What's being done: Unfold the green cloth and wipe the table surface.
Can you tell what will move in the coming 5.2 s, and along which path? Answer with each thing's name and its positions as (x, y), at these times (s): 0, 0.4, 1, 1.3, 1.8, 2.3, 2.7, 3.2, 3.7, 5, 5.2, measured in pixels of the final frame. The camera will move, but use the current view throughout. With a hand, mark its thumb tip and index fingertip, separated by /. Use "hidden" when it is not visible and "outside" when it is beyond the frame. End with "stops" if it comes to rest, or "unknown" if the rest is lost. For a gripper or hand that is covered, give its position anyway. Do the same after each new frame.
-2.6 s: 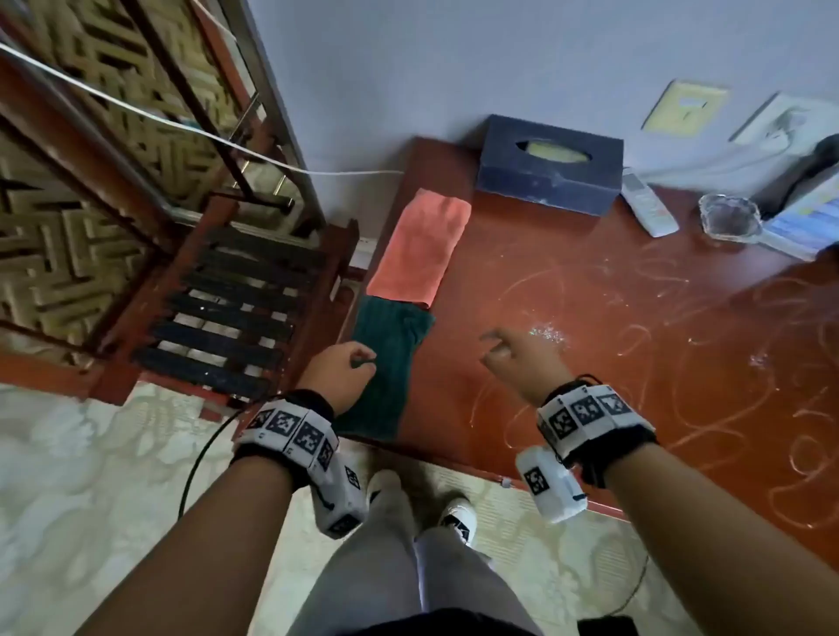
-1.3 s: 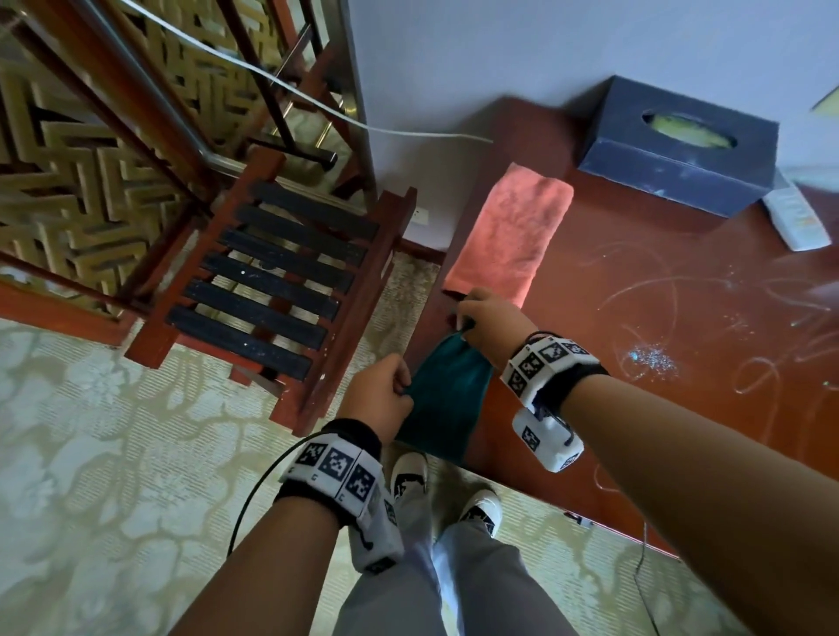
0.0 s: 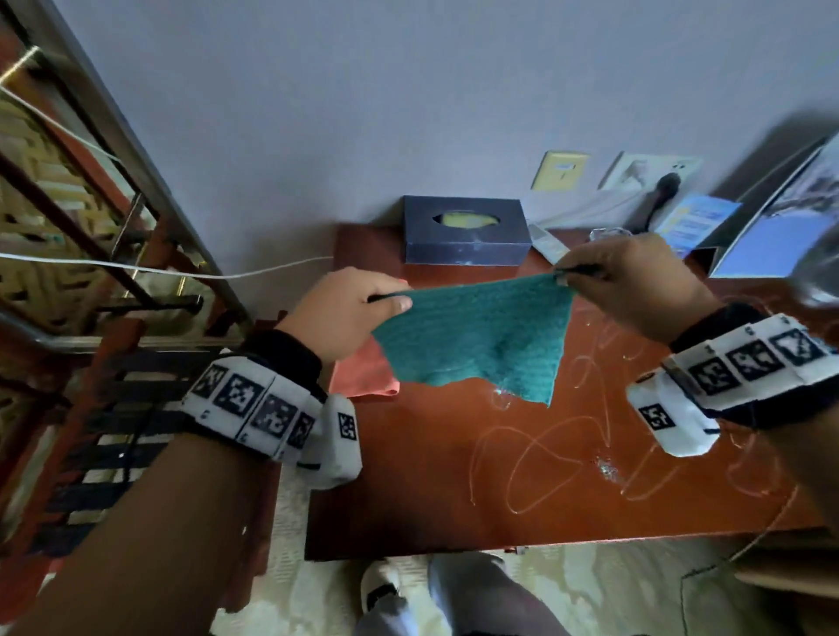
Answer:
green cloth: (475, 333) (504, 261) (489, 276) (484, 290) (480, 307) (478, 308) (476, 302) (476, 297) (478, 315) (473, 298) (476, 298)
left hand: (412, 295)/(422, 291) (444, 237)/(461, 229) (425, 275)/(444, 277) (421, 311)/(440, 315) (437, 358)/(443, 350) (446, 404)/(441, 360) (456, 418)/(434, 377) (456, 415)/(436, 376) (457, 410)/(435, 366) stops
right hand: (569, 278)/(556, 273) (587, 212)/(570, 211) (545, 279)/(533, 278) (539, 310)/(527, 310) (516, 331)/(514, 318) (457, 320)/(464, 279) (437, 317)/(447, 283) (437, 308)/(447, 278) (441, 344)/(450, 306) (437, 312)/(445, 279) (437, 325)/(445, 289)

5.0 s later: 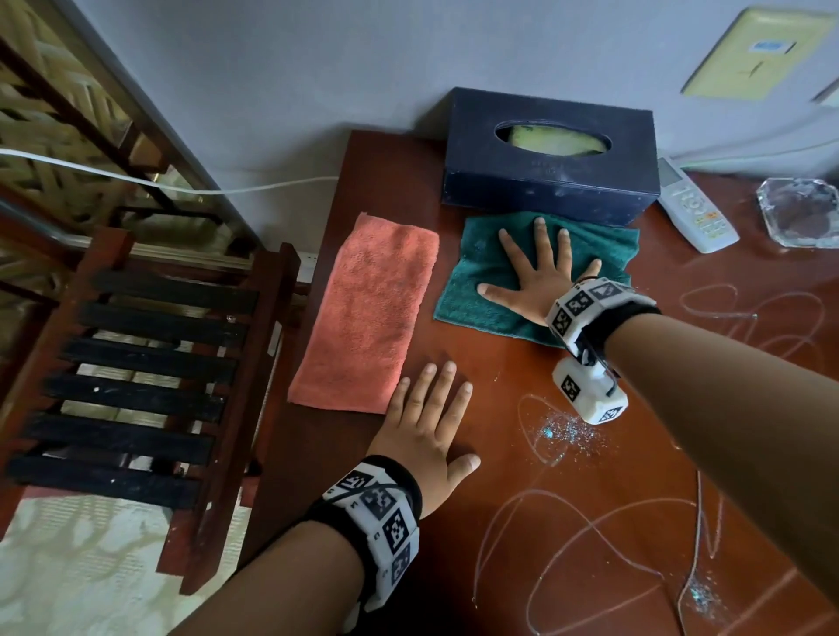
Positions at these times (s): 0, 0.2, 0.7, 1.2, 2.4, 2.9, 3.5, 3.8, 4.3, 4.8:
green cloth: (537, 275) (542, 277) (537, 325) (538, 336) (523, 393) (523, 430) (520, 396) (519, 410) (504, 464) (503, 522)
left hand: (475, 454)/(455, 389) (477, 448)/(456, 381) (469, 470)/(464, 407) (431, 492)/(425, 429) (440, 488)/(434, 425) (433, 497)/(425, 429) (406, 525)/(396, 444) (410, 525)/(400, 444) (412, 504)/(403, 440) (387, 512)/(380, 444)
right hand: (476, 288)/(499, 236) (473, 309)/(496, 252) (473, 370)/(489, 309) (466, 349)/(489, 298) (447, 418)/(469, 360) (450, 460)/(472, 386) (441, 409)/(464, 345) (435, 439)/(456, 373) (414, 503)/(436, 426) (420, 575)/(431, 492)

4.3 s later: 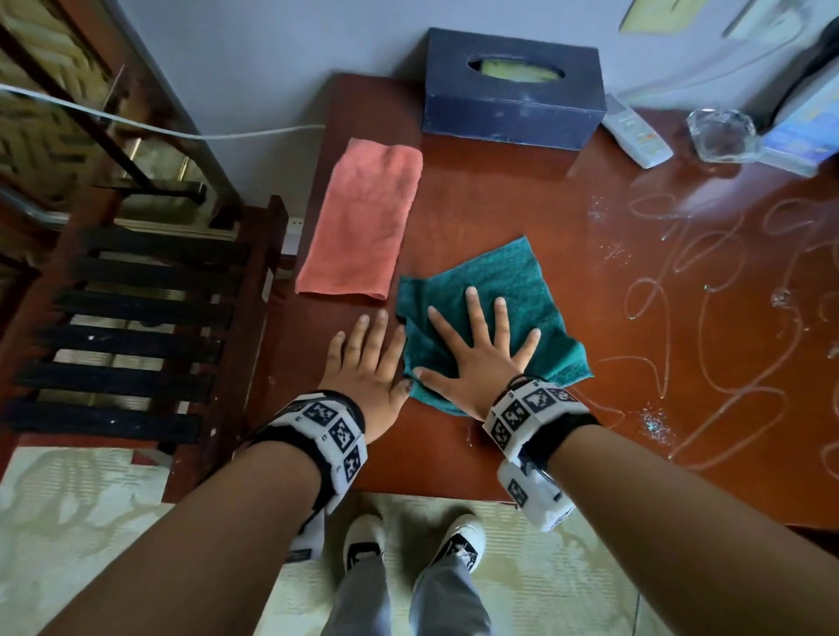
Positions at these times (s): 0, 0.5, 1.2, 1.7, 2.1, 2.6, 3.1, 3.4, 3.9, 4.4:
green cloth: (488, 330) (489, 371) (489, 386) (459, 404) (469, 421) (524, 425) (567, 421) (585, 418) (604, 400) (615, 360)
left hand: (410, 373)/(399, 323) (389, 379)/(380, 323) (390, 377)/(380, 324) (391, 374)/(383, 323) (390, 376)/(383, 324) (390, 370)/(378, 323) (471, 352)/(472, 297) (504, 344)/(495, 292) (524, 333)/(509, 286) (521, 336)/(506, 288)
right hand: (412, 370)/(428, 308) (421, 424)/(427, 356) (415, 378)/(468, 322) (395, 423)/(403, 366) (415, 445)/(415, 390) (479, 450)/(473, 399) (521, 443)/(520, 390) (536, 433)/(538, 382) (547, 402)/(560, 352) (554, 354)/(569, 307)

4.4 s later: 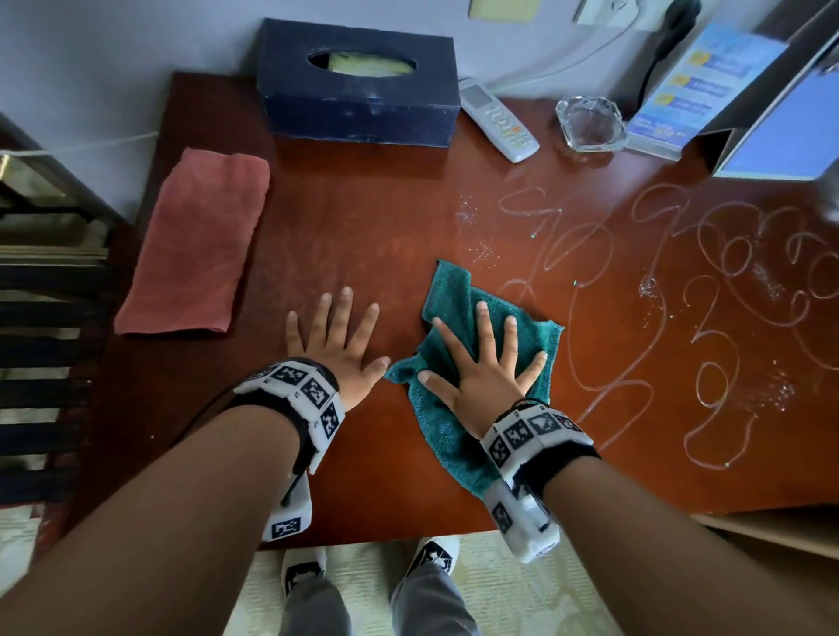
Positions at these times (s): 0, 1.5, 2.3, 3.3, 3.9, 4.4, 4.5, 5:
green cloth: (480, 370) (477, 302) (467, 254) (480, 222) (481, 214) (514, 209) (519, 214) (530, 263)
left hand: (386, 354)/(370, 302) (399, 293)/(384, 243) (406, 287)/(385, 245) stops
right hand: (418, 371)/(434, 317) (434, 324)/(440, 255) (420, 242)/(420, 206) (445, 197)/(487, 165) (444, 239)/(439, 193) (458, 228)/(475, 183) (459, 231)/(482, 187) (461, 279)/(494, 230)

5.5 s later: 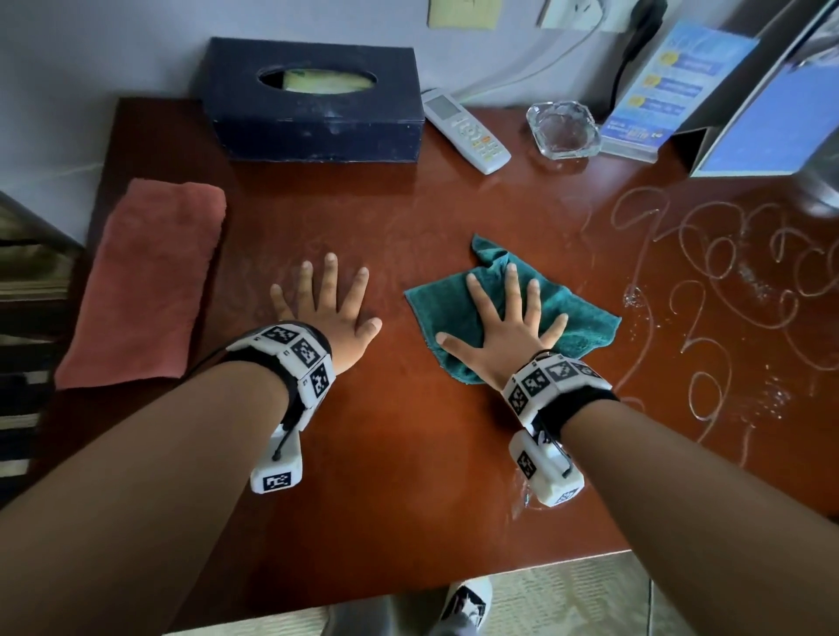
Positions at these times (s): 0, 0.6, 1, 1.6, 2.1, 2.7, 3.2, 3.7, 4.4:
green cloth: (509, 315) (514, 372) (526, 415) (520, 415) (517, 480) (577, 481) (579, 478) (590, 432) (586, 370)
left hand: (378, 312)/(360, 266) (422, 408)/(399, 351) (423, 410)/(394, 356) (424, 410)/(395, 355) (425, 410)/(395, 356) (425, 411)/(395, 356) (426, 409)/(396, 355) (435, 348)/(415, 301) (487, 288)/(470, 249)
right hand: (435, 335)/(468, 275) (442, 404)/(467, 332) (468, 470)/(471, 383) (456, 416)/(469, 357) (460, 517)/(449, 450) (539, 531)/(552, 436) (523, 521)/(527, 438) (547, 487)/(532, 414) (551, 419)/(529, 358)

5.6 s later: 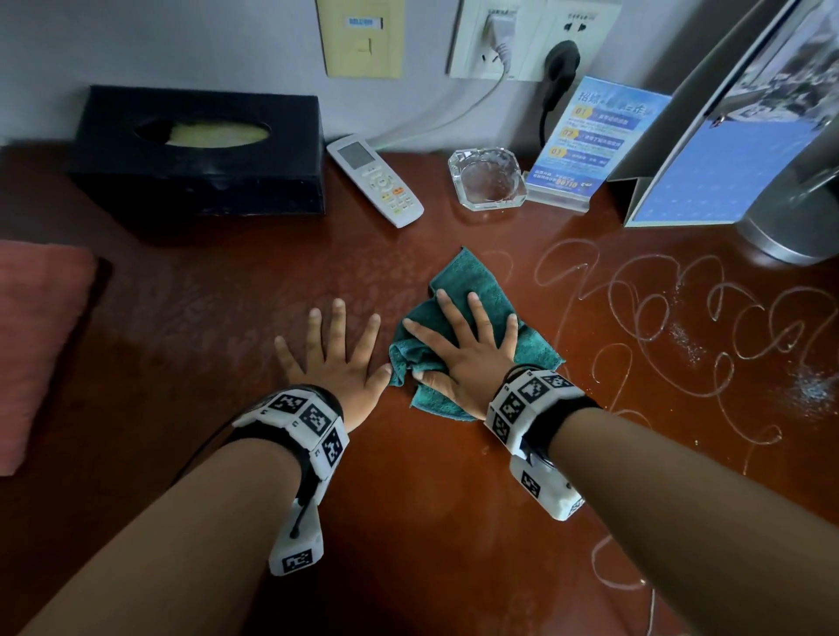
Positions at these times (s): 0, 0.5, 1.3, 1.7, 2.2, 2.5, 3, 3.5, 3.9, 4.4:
green cloth: (469, 337) (454, 305) (460, 283) (460, 277) (470, 272) (484, 269) (504, 297) (515, 339) (522, 377) (529, 426)
left hand: (389, 360)/(372, 312) (401, 367)/(372, 316) (400, 369)/(375, 314) (400, 369)/(375, 315) (400, 370)/(375, 316) (400, 369)/(375, 315) (400, 368)/(375, 314) (410, 393)/(388, 337) (439, 493)/(420, 432) (437, 488)/(422, 433)
right hand: (413, 368)/(405, 318) (397, 326)/(395, 282) (432, 328)/(411, 268) (428, 303)/(407, 262) (424, 275)/(415, 238) (429, 272)/(435, 231) (436, 307)/(459, 261) (445, 352)/(469, 302) (448, 389)/(475, 335) (451, 438)/(482, 379)

